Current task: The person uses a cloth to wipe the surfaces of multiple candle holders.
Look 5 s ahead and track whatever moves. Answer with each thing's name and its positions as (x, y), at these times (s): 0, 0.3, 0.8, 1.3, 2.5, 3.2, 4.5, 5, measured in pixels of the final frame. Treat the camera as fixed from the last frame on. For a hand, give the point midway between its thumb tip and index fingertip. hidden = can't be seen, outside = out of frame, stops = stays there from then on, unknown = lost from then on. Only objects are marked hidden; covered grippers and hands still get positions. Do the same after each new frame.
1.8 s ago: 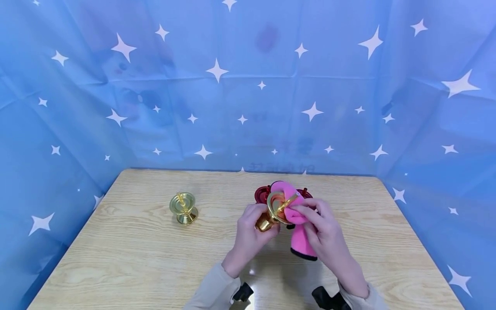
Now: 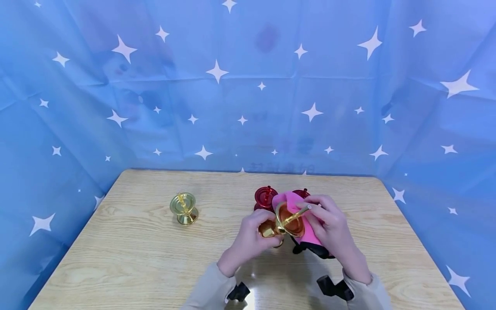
pink cloth with black trim: (306, 226) (311, 234) (309, 239) (294, 244) (293, 247) (292, 244) (287, 244) (290, 240)
gold candle holder: (282, 225) (276, 218) (276, 215) (279, 213) (284, 207) (290, 200) (280, 193) (287, 198)
left hand: (287, 230) (283, 225) (282, 220) (287, 219) (290, 220) (284, 214) (277, 206) (281, 208)
right hand: (307, 210) (311, 214) (310, 218) (304, 209) (305, 211) (308, 210) (295, 216) (294, 211)

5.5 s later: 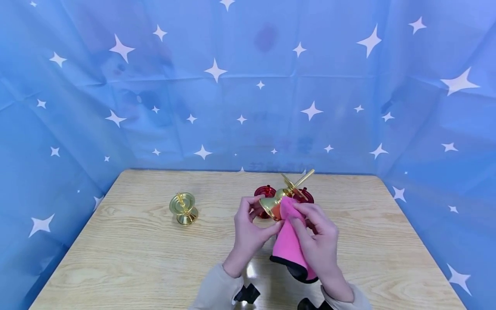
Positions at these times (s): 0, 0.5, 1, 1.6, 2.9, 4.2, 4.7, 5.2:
gold candle holder: (282, 197) (283, 195) (275, 193) (283, 198) (274, 189) (269, 200) (253, 194) (239, 192)
left hand: (279, 210) (278, 210) (273, 208) (279, 212) (273, 203) (278, 204) (264, 197) (250, 196)
right hand: (296, 211) (281, 210) (300, 208) (300, 203) (292, 208) (293, 206) (300, 206) (312, 206)

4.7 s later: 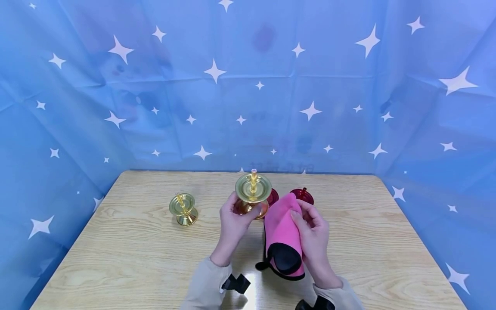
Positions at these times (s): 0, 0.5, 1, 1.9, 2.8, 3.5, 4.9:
pink cloth with black trim: (284, 236) (294, 234) (300, 235) (300, 235) (300, 236) (300, 236) (296, 235)
gold candle holder: (253, 195) (239, 192) (233, 195) (228, 198) (228, 202) stops
left hand: (264, 197) (249, 196) (243, 199) (237, 203) (236, 208) (234, 210) (195, 222)
right hand: (299, 206) (311, 206) (318, 206) (319, 207) (317, 207) (317, 206) (313, 205)

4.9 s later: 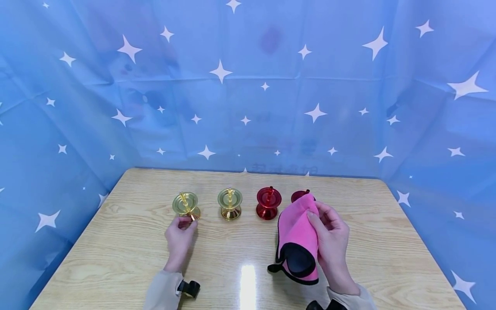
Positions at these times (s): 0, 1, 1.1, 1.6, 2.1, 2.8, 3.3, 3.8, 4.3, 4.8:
pink cloth with black trim: (298, 237) (300, 237) (300, 237) (302, 237) (301, 237) (300, 237) (299, 236) (299, 235) (295, 233) (282, 226)
gold candle holder: (186, 208) (186, 207) (186, 207) (186, 207) (183, 205) (189, 199) (200, 197) (214, 200) (228, 203) (246, 213)
left hand: (198, 221) (195, 216) (195, 216) (194, 214) (191, 209) (199, 204) (209, 203) (222, 207) (233, 212) (251, 217)
right hand: (317, 207) (318, 208) (318, 208) (320, 208) (319, 207) (318, 207) (318, 206) (318, 205) (314, 201) (304, 196)

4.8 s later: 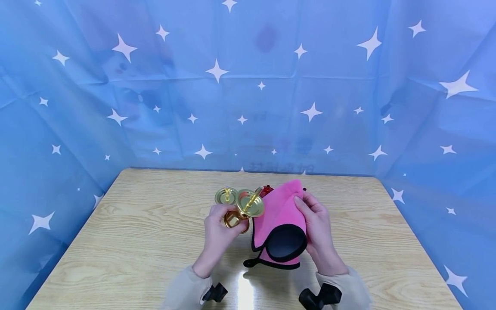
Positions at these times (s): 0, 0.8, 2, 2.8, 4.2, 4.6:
pink cloth with black trim: (280, 224) (275, 220) (287, 222) (290, 218) (282, 210) (278, 218)
gold candle holder: (243, 212) (251, 211) (256, 209) (254, 211) (257, 213) (254, 209)
left hand: (249, 216) (258, 216) (263, 214) (259, 215) (262, 217) (264, 212)
right hand: (300, 194) (285, 198) (294, 200) (300, 199) (290, 204) (291, 211)

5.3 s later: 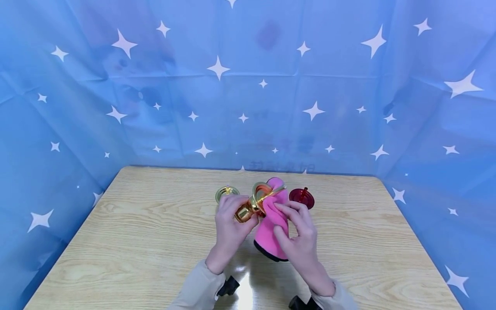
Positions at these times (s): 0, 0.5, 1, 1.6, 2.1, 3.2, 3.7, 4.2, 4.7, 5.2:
pink cloth with black trim: (274, 221) (285, 212) (280, 233) (288, 220) (293, 217) (279, 244) (280, 241) (280, 241) (281, 235) (278, 227)
gold candle holder: (253, 207) (258, 210) (257, 207) (261, 210) (274, 226) (270, 205) (276, 201) (280, 199) (272, 192) (269, 193)
left hand: (260, 207) (263, 213) (260, 211) (267, 216) (275, 231) (272, 217) (272, 213) (272, 205) (268, 203) (264, 204)
right hand: (282, 214) (294, 203) (290, 213) (299, 206) (296, 204) (291, 208) (295, 206) (296, 204) (292, 209) (285, 217)

